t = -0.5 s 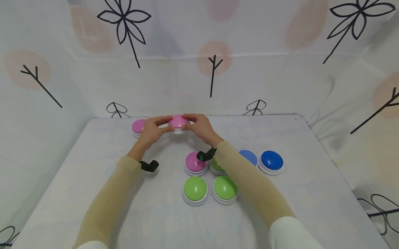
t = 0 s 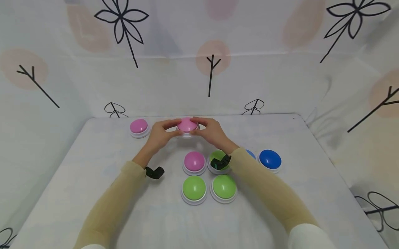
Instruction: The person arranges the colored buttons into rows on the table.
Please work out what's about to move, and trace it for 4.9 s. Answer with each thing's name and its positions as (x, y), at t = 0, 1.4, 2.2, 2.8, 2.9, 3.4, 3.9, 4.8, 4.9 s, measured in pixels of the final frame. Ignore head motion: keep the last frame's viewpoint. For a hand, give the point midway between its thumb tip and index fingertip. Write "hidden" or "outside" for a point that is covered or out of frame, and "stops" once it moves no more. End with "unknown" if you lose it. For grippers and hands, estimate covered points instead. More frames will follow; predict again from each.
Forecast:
light pink button: (188, 127) (224, 150) (237, 162) (247, 174) (248, 176) (252, 183) (252, 186) stops
left hand: (188, 126) (223, 148) (236, 161) (246, 172) (247, 173) (249, 180) stops
right hand: (195, 126) (235, 149) (247, 162) (258, 175) (259, 176) (264, 181) (263, 185) stops

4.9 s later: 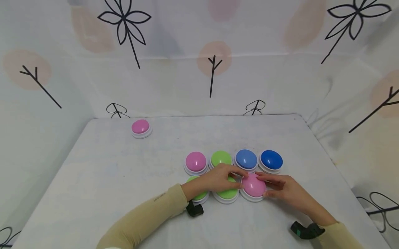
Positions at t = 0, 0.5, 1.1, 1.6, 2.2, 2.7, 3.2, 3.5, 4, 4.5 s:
left hand: (252, 183) (252, 180) (232, 162) (200, 150) (164, 141) (145, 134) (137, 131) (136, 130) stops
right hand: (264, 186) (264, 180) (257, 169) (235, 155) (205, 141) (177, 134) (155, 129) (149, 127) (152, 130) (150, 132)

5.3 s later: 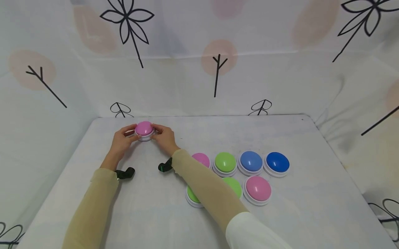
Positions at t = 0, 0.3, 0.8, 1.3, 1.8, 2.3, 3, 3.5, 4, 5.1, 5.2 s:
bright pink button: (145, 130) (145, 131) (146, 132) (146, 129) (150, 125) (163, 126) (183, 130) (197, 134) (214, 139) (246, 155) (248, 156)
left hand: (142, 130) (144, 131) (145, 133) (145, 129) (150, 126) (162, 126) (184, 130) (196, 134) (211, 138) (243, 152) (245, 153)
right hand: (156, 131) (155, 130) (155, 131) (155, 127) (160, 123) (172, 124) (193, 128) (207, 132) (225, 137) (260, 153) (262, 154)

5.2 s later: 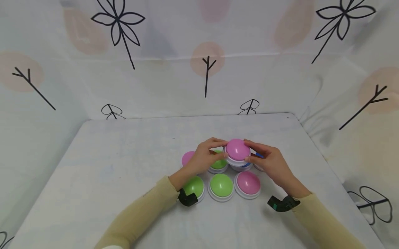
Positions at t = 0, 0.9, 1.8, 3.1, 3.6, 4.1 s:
bright pink button: (238, 151) (260, 166) (277, 178) (276, 184) stops
left hand: (235, 149) (257, 164) (273, 177) (273, 182) (274, 181) (265, 173)
right hand: (250, 150) (273, 164) (290, 177) (287, 182) (288, 178) (290, 166)

